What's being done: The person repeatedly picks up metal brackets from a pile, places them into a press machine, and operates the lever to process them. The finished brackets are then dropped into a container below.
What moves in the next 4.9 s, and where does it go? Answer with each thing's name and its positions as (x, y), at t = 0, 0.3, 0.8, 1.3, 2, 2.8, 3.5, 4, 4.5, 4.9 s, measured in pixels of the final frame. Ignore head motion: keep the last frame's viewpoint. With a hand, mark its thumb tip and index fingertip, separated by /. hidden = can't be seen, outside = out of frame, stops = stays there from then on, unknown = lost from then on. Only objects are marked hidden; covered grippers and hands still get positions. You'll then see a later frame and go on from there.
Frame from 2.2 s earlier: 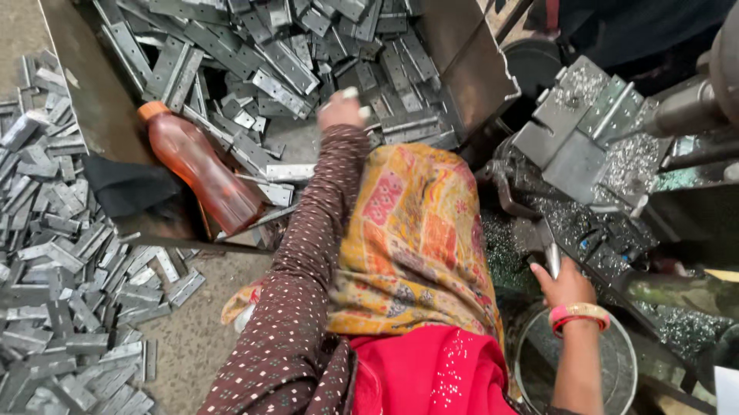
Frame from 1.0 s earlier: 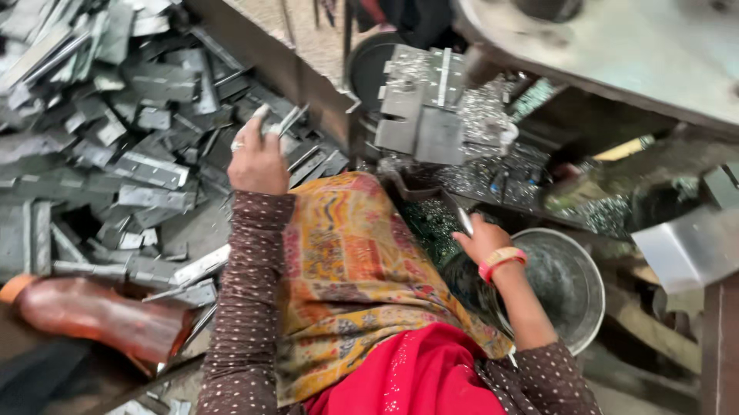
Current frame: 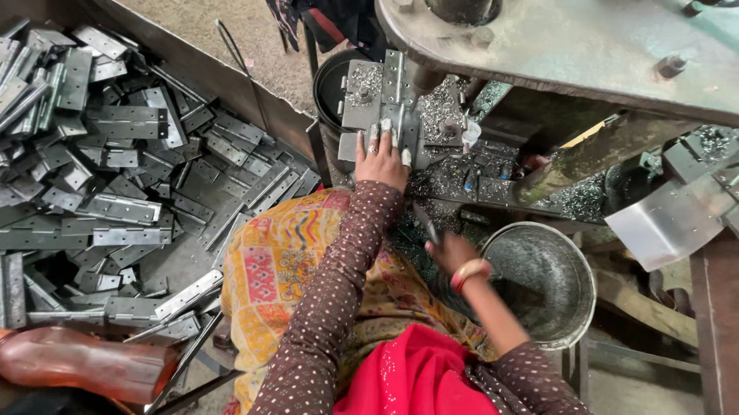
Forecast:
steel hinge bracket: (400, 128) (394, 130) (396, 112) (398, 102) (394, 86) (414, 166) (395, 139) (399, 125) (393, 110) (397, 106)
left hand: (402, 161)/(392, 146) (399, 168)/(390, 155) (399, 148)/(389, 142) (402, 144)/(396, 144) (391, 135)/(391, 131) (411, 174)/(405, 165) (406, 168)/(384, 151) (398, 163)/(388, 155) (395, 144)/(389, 140) (396, 150)/(393, 144)
right hand: (429, 243)/(444, 240) (424, 249)/(440, 239) (426, 246)/(440, 242) (426, 243)/(443, 240) (423, 243)/(438, 238) (456, 194)/(475, 183) (451, 200)/(469, 188) (423, 252)/(440, 242) (423, 246)/(436, 236) (428, 244)/(446, 231)

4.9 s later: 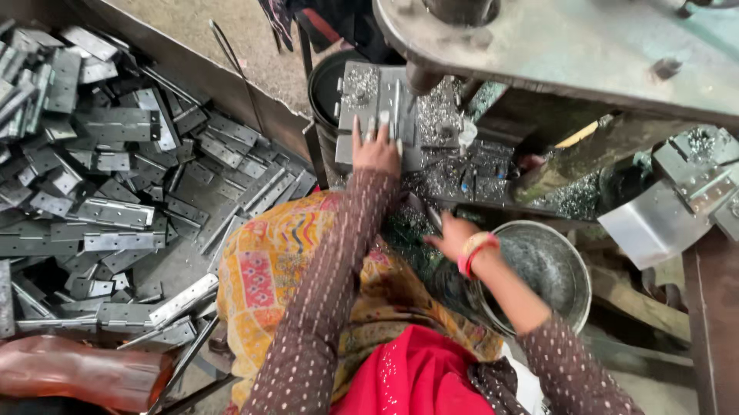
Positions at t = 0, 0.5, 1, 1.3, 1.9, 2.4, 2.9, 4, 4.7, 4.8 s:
steel hinge bracket: (396, 107) (398, 101) (391, 79) (397, 84) (393, 89) stops
steel hinge bracket: hidden hidden hidden hidden hidden hidden hidden (106, 206) (382, 136) (383, 142)
left hand: (395, 152)/(392, 145) (397, 153)/(394, 151) (390, 131)/(386, 129) (393, 133)/(389, 138) (321, 146)/(321, 135) (175, 217)/(140, 210) (185, 259)/(181, 252) (140, 221)/(143, 218) (379, 165)/(371, 148) (382, 176)/(370, 160)
right hand: (428, 245)/(446, 232) (426, 249)/(442, 236) (424, 241)/(440, 239) (428, 237)/(446, 223) (435, 236)/(456, 228) (443, 238)/(461, 233) (438, 240)/(455, 236) (437, 241)/(452, 233) (424, 240)/(444, 233) (423, 242)/(443, 232)

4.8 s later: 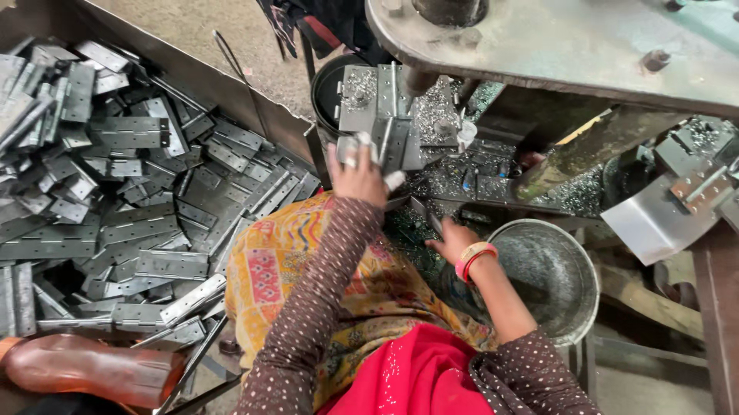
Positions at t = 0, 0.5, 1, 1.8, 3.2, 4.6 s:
metal press lever: (426, 213) (419, 219) (427, 213) (424, 213) (417, 226) (424, 215)
steel hinge bracket: (387, 143) (396, 133) (394, 135) (392, 121) (388, 93) (396, 158)
left hand: (386, 176)/(374, 161) (393, 170)/(387, 168) (394, 170)/(387, 172) (390, 162)/(386, 163) (385, 141)/(384, 144) (407, 181)/(379, 180)

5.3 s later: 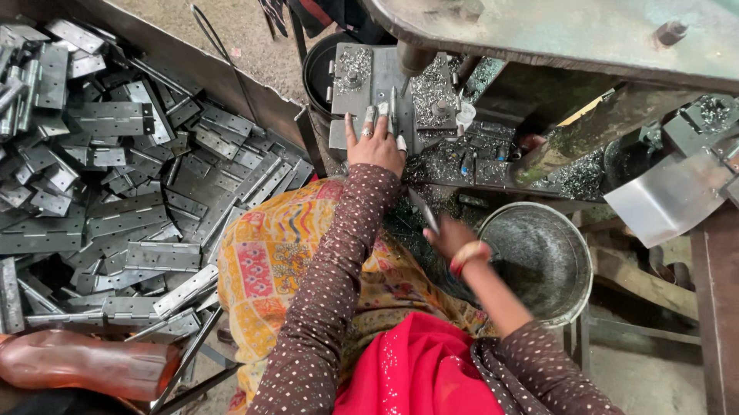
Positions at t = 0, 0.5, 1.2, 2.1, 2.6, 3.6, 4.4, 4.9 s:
metal press lever: (419, 204) (424, 196) (418, 202) (432, 221) (428, 197) (436, 198) (429, 201) (417, 202)
steel hinge bracket: (393, 113) (389, 99) (390, 85) (383, 73) stops
steel hinge bracket: hidden hidden hidden hidden hidden (137, 205) (279, 119) (389, 137)
left hand: (398, 151)/(386, 139) (391, 136)/(385, 133) (393, 133)/(388, 136) (392, 135)/(390, 131) (157, 200)/(159, 197) (159, 225)/(150, 209) (266, 149)/(266, 133) (405, 174)/(385, 162)
right hand: (425, 231)/(443, 224) (428, 227)/(447, 217) (425, 229)/(440, 221) (427, 237)/(445, 229) (435, 229)/(456, 224) (442, 228)/(458, 224) (429, 224)/(448, 219) (420, 230)/(443, 218)

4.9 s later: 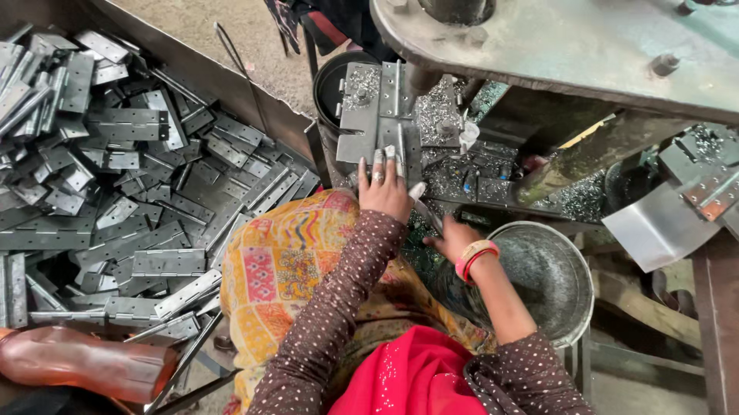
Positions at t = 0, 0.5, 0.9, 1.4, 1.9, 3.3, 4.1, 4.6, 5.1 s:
steel hinge bracket: (397, 90) (404, 70) (402, 65) hidden hidden hidden hidden hidden hidden
steel hinge bracket: (400, 145) (403, 122) (400, 112) (401, 120) (402, 98) (426, 133) (403, 126) (404, 116) (397, 120)
left hand: (414, 182)/(395, 169) (404, 166)/(395, 156) (406, 146)/(397, 139) (401, 158)/(396, 154) (402, 149)/(398, 151) (423, 153)/(414, 142) (408, 157)/(397, 147) (400, 153)/(394, 149) (400, 158)/(394, 154)
right hand: (426, 239)/(449, 229) (429, 250)/(445, 246) (433, 242)/(454, 237) (432, 242)/(451, 236) (427, 247)/(445, 243) (443, 209)/(459, 201) (431, 230)/(450, 219) (432, 244)/(452, 227) (427, 250)/(444, 240)

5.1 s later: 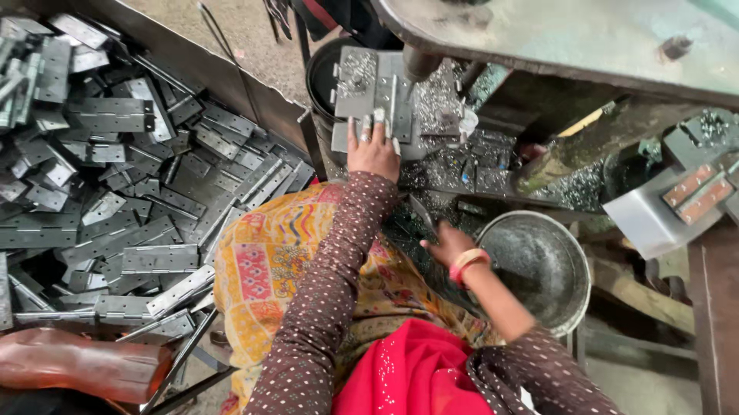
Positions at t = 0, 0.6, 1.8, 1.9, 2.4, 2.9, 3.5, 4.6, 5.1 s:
metal press lever: (420, 211) (421, 208) (432, 193) (431, 192) (435, 192) (436, 211) (425, 199) (423, 211) (419, 210)
steel hinge bracket: (393, 106) (396, 85) (397, 70) (397, 70) (397, 70) (397, 70) (397, 70) (397, 49) hidden
steel hinge bracket: hidden hidden (157, 232) (159, 233) (170, 235) (253, 161) (397, 130) (398, 101) (395, 88)
left hand: (396, 145)/(390, 142) (395, 133)/(393, 132) (171, 256)/(181, 231) (172, 260)/(182, 236) (181, 246)/(180, 241) (243, 190)/(241, 180) (398, 168)/(391, 163) (396, 142)/(388, 138) (400, 132)/(395, 139)
right hand: (425, 239)/(442, 228) (425, 236)/(441, 223) (437, 223)/(458, 220) (439, 222)/(458, 219) (442, 222)/(462, 219) (433, 231)/(453, 225) (426, 226)/(448, 214) (429, 237)/(442, 232) (428, 235)/(443, 231)

